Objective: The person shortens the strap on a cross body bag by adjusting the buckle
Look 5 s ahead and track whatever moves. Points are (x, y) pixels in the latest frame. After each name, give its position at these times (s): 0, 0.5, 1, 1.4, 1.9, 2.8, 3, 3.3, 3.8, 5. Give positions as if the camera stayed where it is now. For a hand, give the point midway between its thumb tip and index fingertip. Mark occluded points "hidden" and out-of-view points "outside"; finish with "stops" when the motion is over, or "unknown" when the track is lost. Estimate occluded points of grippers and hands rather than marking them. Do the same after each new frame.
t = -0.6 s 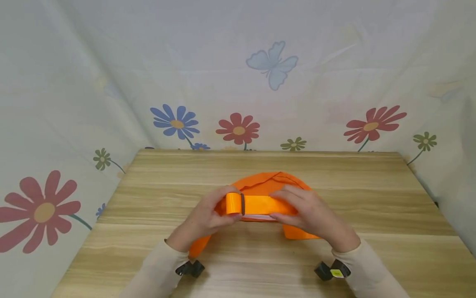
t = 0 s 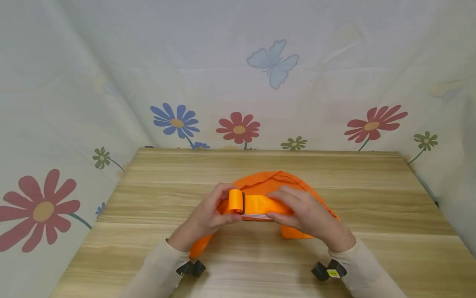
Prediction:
left hand: (236, 202) (236, 204) (236, 206) (240, 208) (240, 208) (240, 209) (243, 212) (244, 214) (243, 209) (238, 210)
right hand: (261, 206) (259, 207) (256, 208) (257, 208) (256, 211) (251, 211) (250, 211) (249, 212) (250, 210) (254, 211)

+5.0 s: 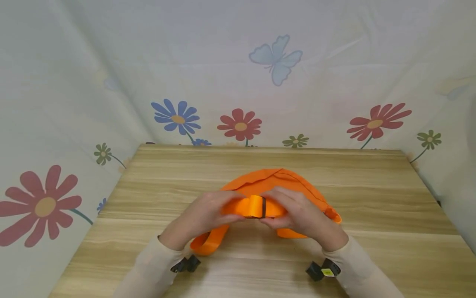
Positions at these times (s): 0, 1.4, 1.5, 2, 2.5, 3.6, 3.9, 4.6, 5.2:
left hand: (239, 207) (235, 205) (246, 205) (251, 200) (250, 202) (252, 203) (249, 202) (245, 200) (250, 203)
right hand: (255, 209) (259, 205) (257, 205) (264, 203) (271, 204) (263, 206) (265, 204) (268, 203) (259, 207)

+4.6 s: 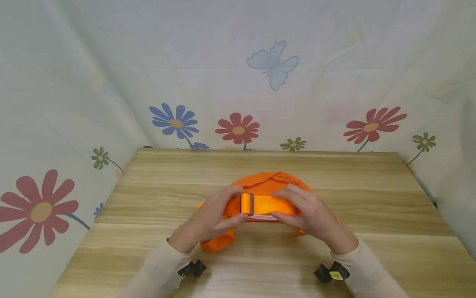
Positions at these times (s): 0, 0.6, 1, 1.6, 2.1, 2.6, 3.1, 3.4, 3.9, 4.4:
left hand: (243, 203) (249, 206) (247, 207) (243, 204) (243, 208) (247, 212) (242, 208) (245, 210) stops
right hand: (266, 206) (258, 210) (258, 207) (263, 207) (257, 209) stops

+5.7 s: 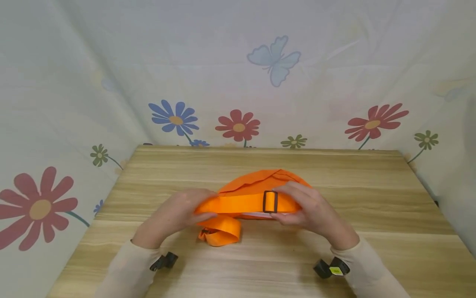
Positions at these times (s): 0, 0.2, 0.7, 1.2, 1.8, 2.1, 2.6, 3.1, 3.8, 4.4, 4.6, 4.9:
left hand: (213, 206) (221, 206) (257, 204) (251, 202) (248, 201) (248, 200) (249, 199) (254, 199) (246, 196) (247, 196) stops
right hand: (266, 203) (265, 202) (259, 204) (272, 201) (278, 202) (277, 202) (275, 201) (263, 205) (268, 201) (269, 203) (268, 203) (263, 203)

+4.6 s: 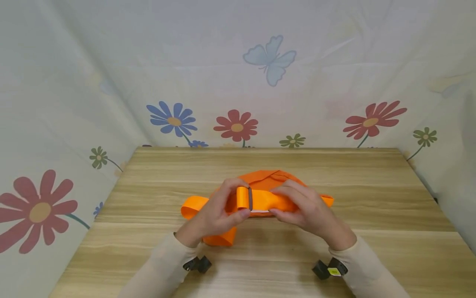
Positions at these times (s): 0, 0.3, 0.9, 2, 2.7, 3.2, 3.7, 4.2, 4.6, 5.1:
left hand: (245, 197) (247, 199) (246, 200) (248, 206) (250, 206) (250, 205) (249, 206) (240, 206) (217, 205) (231, 202)
right hand: (265, 203) (261, 203) (263, 201) (258, 205) (257, 206) (254, 207) (253, 208) (259, 206) stops

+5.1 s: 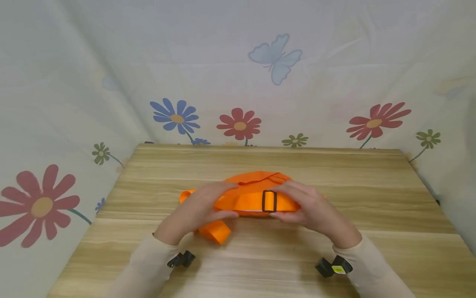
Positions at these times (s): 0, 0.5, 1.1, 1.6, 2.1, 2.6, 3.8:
left hand: (233, 201) (259, 201) (259, 199) (262, 200) (257, 198) (259, 197) (261, 200)
right hand: (264, 203) (269, 201) (274, 201) (269, 203) (280, 198) (275, 198) (269, 201)

